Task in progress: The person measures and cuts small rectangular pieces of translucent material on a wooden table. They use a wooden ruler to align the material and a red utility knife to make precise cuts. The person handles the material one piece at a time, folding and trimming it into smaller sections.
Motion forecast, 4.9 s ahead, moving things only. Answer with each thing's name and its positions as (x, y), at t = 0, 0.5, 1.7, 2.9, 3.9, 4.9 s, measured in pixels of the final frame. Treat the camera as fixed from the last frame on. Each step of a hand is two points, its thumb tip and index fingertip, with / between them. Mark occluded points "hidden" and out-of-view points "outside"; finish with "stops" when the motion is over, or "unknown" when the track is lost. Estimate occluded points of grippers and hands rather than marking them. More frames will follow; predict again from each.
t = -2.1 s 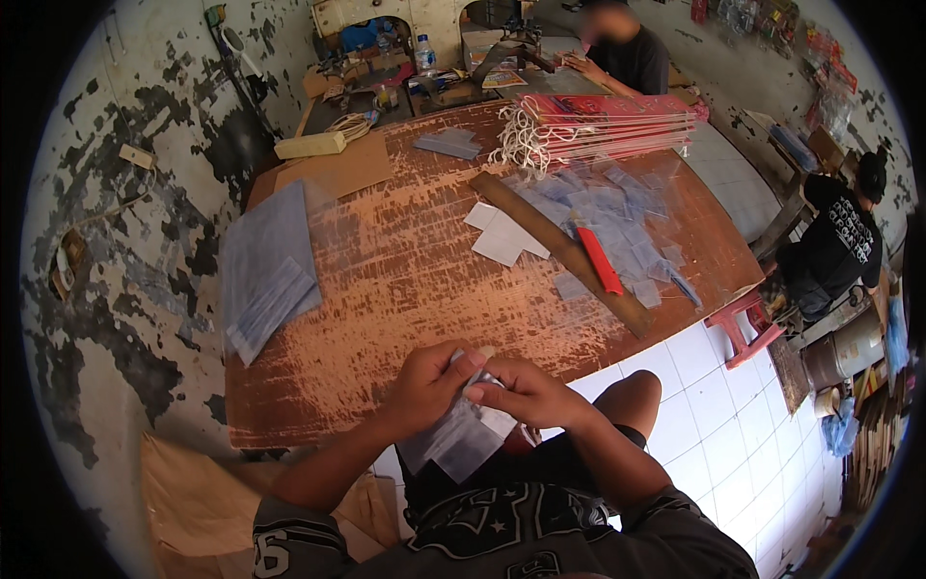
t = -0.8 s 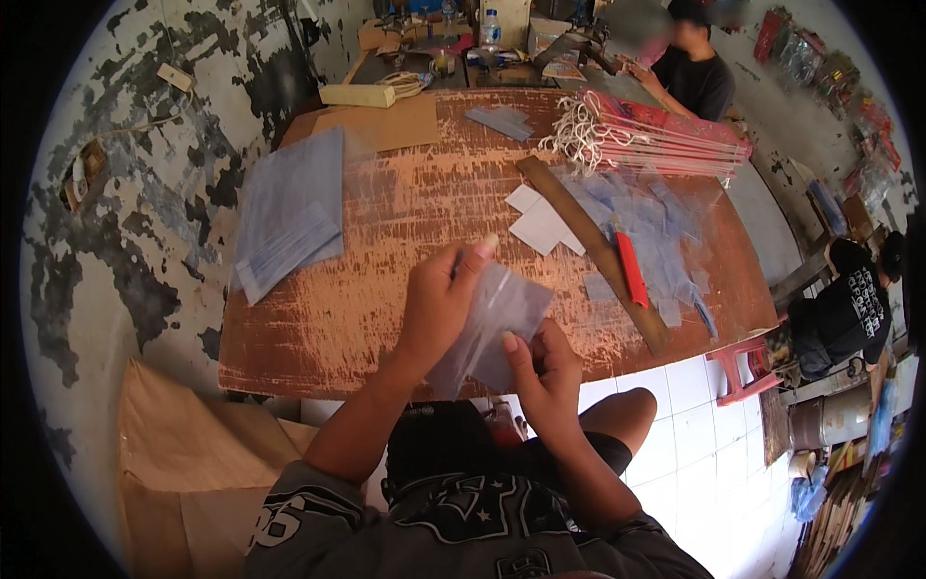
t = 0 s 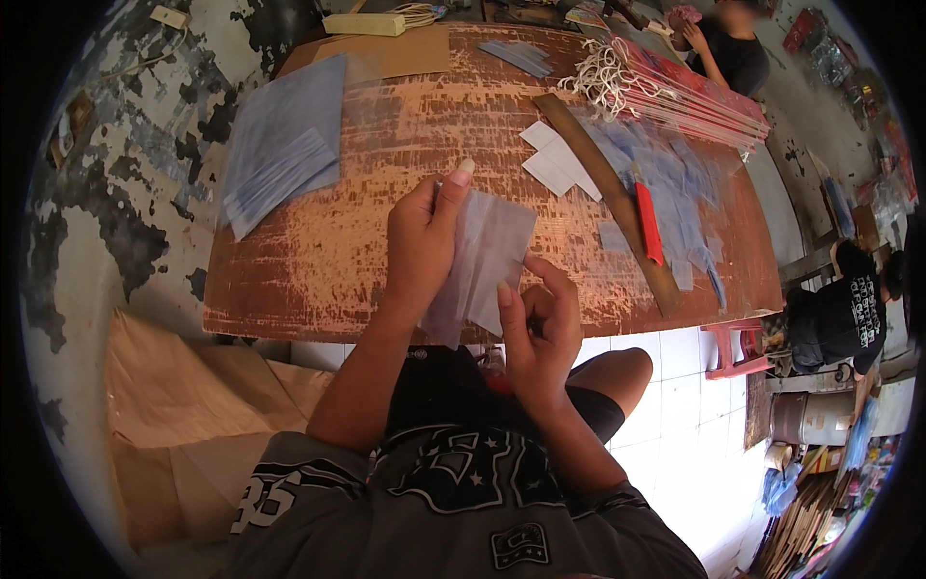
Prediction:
small stack of translucent plastic sheets: (482, 263) (458, 273) (466, 290) stops
red utility knife: (648, 220) (648, 220) (507, 306) (504, 310) (523, 338) (505, 310)
left hand: (464, 170)/(460, 214) (487, 207)/(454, 224) (499, 224)/(470, 231) (499, 229)/(478, 233) stops
right hand: (501, 294)/(529, 259) (656, 230)/(674, 223) (538, 345)/(507, 289) (541, 348)/(508, 296) (560, 377)/(529, 327) (538, 344)/(507, 294)

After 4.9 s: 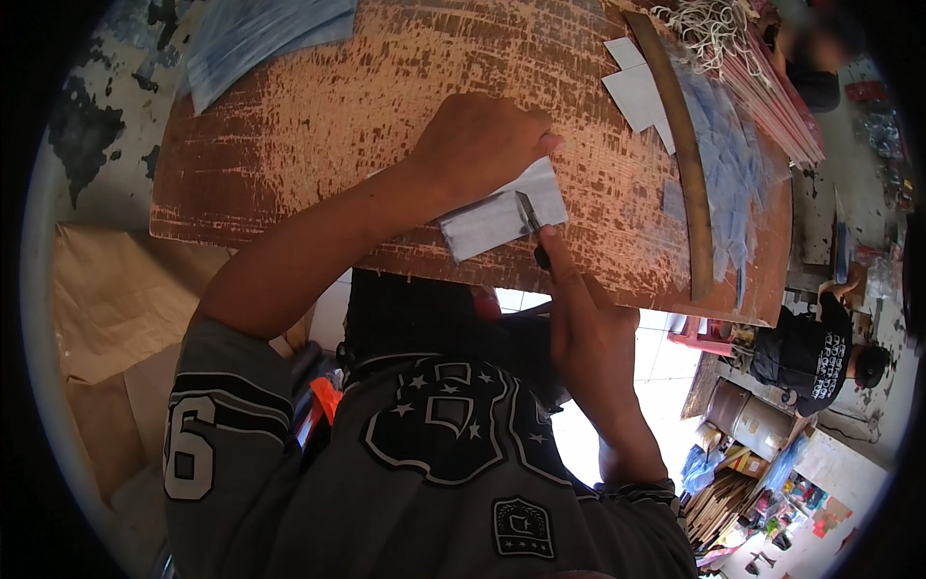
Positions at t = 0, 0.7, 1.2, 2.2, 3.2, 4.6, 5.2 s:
small stack of translucent plastic sheets: (492, 211) (492, 211) (493, 209) (492, 212) (492, 206) (529, 239) (543, 209)
red utility knife: (543, 249) (547, 276) (557, 290) (543, 249) (619, 287) (673, 195) (673, 195)
left hand: (556, 147)/(524, 138) (556, 147)/(526, 137) (555, 147)/(521, 137) (558, 147)/(525, 142) (555, 143)/(518, 139) (605, 138)/(575, 193) (573, 93)/(530, 129)
right hand: (566, 296)/(552, 231) (570, 322)/(554, 262) (575, 334)/(568, 275) (561, 296)/(552, 230) (616, 322)/(635, 267) (596, 239)/(561, 244) (542, 236)/(541, 254)

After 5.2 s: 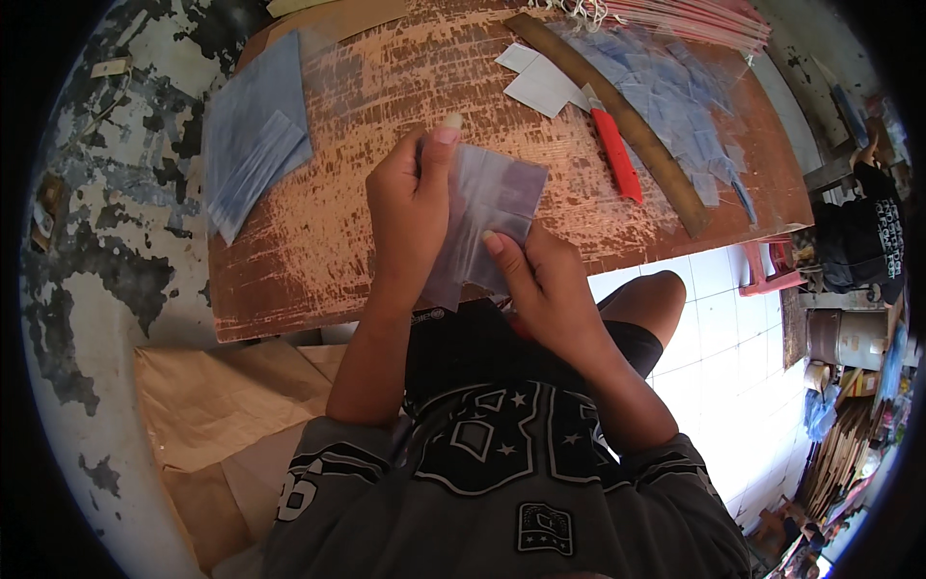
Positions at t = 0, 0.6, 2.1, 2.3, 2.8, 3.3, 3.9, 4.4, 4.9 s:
small stack of translucent plastic sheets: (480, 220) (487, 215) (495, 291) (497, 324) (498, 189) (478, 186) (472, 205) (477, 211) (477, 212)
red utility knife: (615, 151) (615, 151) (615, 151) (615, 151) (615, 151) (615, 151) (615, 151) (615, 137) (594, 163)
left hand: (449, 125)/(447, 165) (480, 193)/(486, 182) (504, 293)/(503, 275) (509, 324)/(487, 305) (441, 122)/(447, 143) (448, 121)/(452, 138) (451, 141)/(432, 137) (450, 143)/(432, 139) (452, 147)/(433, 149)
right hand: (487, 241)/(506, 256) (524, 225)/(514, 222) (534, 277)/(531, 269) (525, 311)/(508, 293) (545, 202)/(535, 220) (527, 194)/(528, 222) (519, 210)/(549, 219) (601, 148)/(628, 125) (587, 184)/(587, 175)

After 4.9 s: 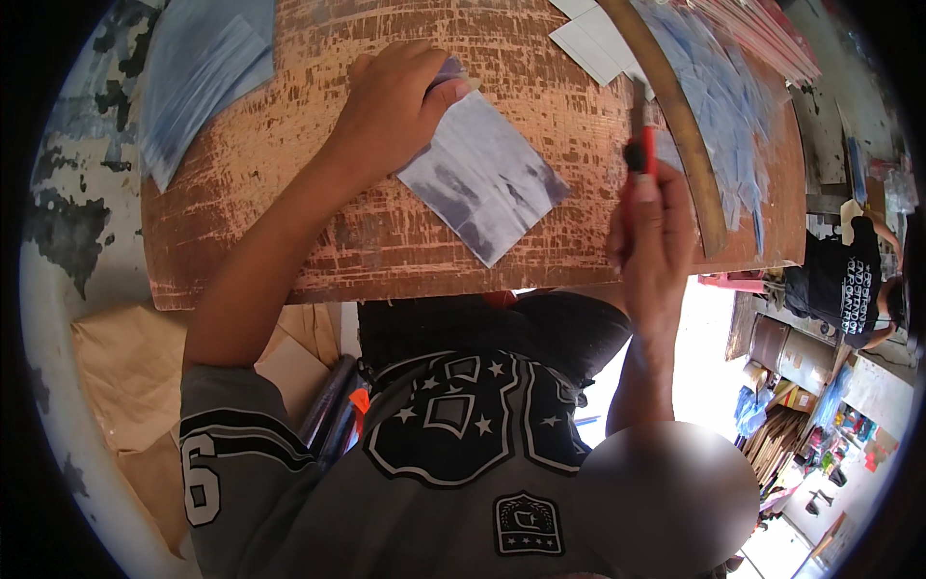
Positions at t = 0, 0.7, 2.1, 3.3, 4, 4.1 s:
small stack of translucent plastic sheets: (479, 172) (476, 166) (483, 176) (495, 188) stops
red utility knife: (641, 156) (582, 183) (570, 190) (540, 253) stops
left hand: (463, 86)/(435, 83) (466, 84)/(443, 70) (488, 107)/(495, 89) (525, 129)/(519, 122) (527, 128)/(524, 115) (526, 127)/(524, 114)
right hand: (630, 180)/(624, 164) (569, 208)/(574, 185) (558, 215)/(567, 189) (566, 291)/(534, 230) (577, 293)/(537, 227) (578, 293)/(538, 229)

